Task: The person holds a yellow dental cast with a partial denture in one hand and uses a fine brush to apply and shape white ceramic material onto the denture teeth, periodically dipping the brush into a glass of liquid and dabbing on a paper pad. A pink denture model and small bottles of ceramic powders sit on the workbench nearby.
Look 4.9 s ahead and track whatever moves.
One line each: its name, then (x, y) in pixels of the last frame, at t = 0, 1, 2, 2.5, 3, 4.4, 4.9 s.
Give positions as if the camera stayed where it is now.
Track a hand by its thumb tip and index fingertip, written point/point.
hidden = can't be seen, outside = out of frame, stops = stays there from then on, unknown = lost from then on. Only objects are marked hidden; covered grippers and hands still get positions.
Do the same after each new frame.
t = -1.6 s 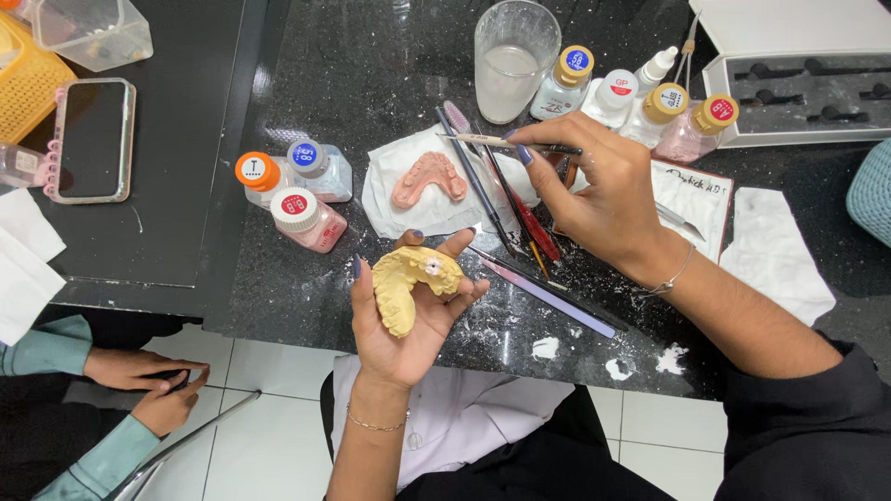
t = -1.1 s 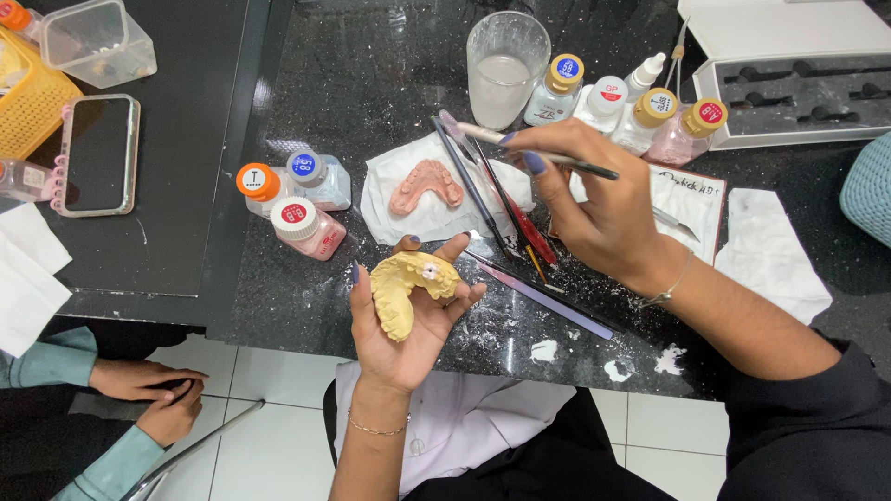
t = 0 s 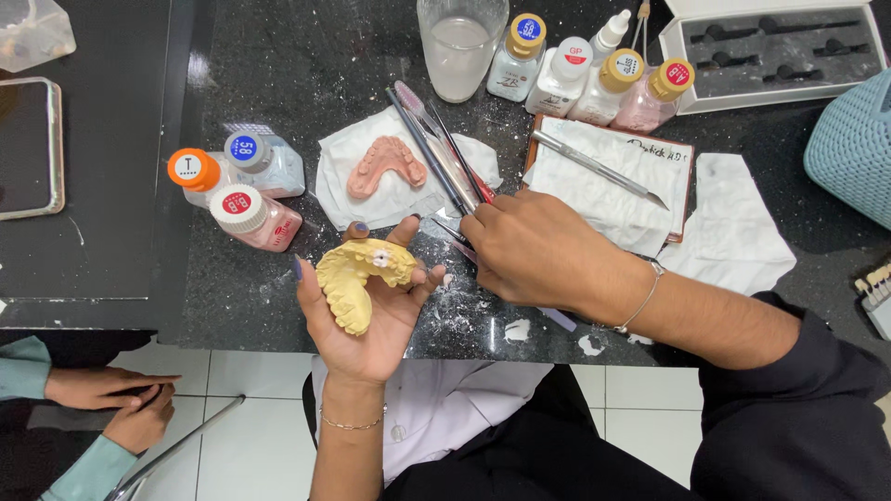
yellow dental cast: (354, 271) (360, 268) (379, 275) (373, 269) (375, 266) stops
long black-handled fine brush: (454, 237) (453, 221) (484, 263) (513, 231) (524, 134) (495, 93) (465, 117)
left hand: (298, 261)/(363, 231) (305, 257)/(367, 226) (322, 267)/(409, 221) (311, 263)/(396, 213) (318, 255)/(400, 212) (331, 252)/(409, 218) (331, 250)/(406, 219)
right hand: (485, 264)/(491, 242) (471, 249)/(485, 231) (459, 251)/(472, 236) (475, 237)/(455, 214) (571, 122)/(550, 119) (521, 104)/(510, 88) (491, 131)/(475, 113)

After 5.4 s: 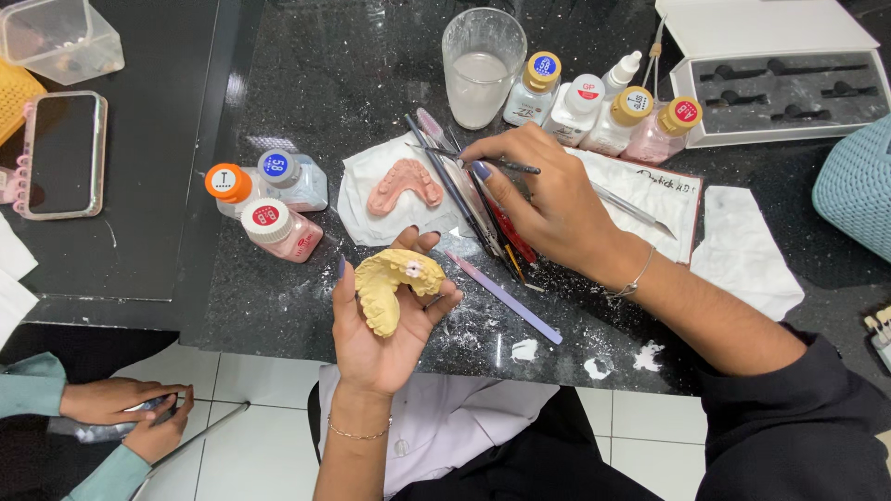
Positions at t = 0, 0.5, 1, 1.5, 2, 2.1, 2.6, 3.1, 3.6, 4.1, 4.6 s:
yellow dental cast: (387, 280) (384, 280) (386, 273) (346, 279) (379, 272) (387, 272) (398, 272) (405, 274) stops
long black-handled fine brush: (480, 159) (491, 178) (544, 215) (653, 244) (761, 272) (782, 278) (544, 363) (537, 368) stops
left hand: (342, 262)/(410, 233) (341, 264)/(404, 234) (338, 262)/(394, 230) (292, 266)/(355, 251) (332, 262)/(386, 233) (342, 261)/(396, 232) (358, 264)/(411, 229) (368, 264)/(415, 230) stops
right hand: (487, 175)/(475, 155) (486, 196)/(472, 175) (519, 226)/(538, 185) outside unknown

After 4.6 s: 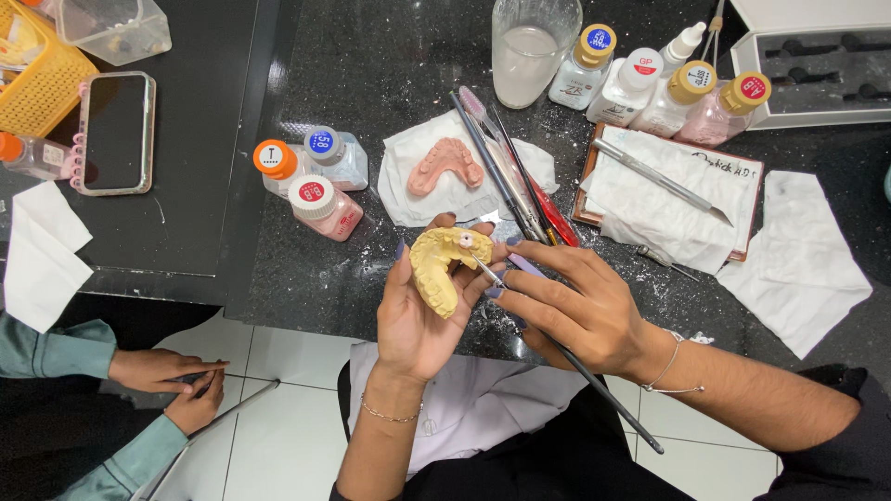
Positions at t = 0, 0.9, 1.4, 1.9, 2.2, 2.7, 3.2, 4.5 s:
long black-handled fine brush: (568, 356) (574, 362) (569, 358) (573, 360) (574, 356) (599, 355) (597, 373) (586, 370)
left hand: (403, 245)/(453, 217) (404, 249)/(454, 221) (404, 250)/(455, 222) (406, 250)/(456, 221) (409, 251)/(458, 221) (415, 251)/(462, 225) (415, 266)/(459, 229) (420, 265)/(459, 226)
right hand: (527, 312)/(505, 291) (531, 313)/(507, 294) (528, 315)/(506, 295) (533, 314)/(508, 294) (538, 312)/(510, 294) (551, 311)/(539, 295) (542, 323)/(541, 312) (535, 317)/(518, 298)

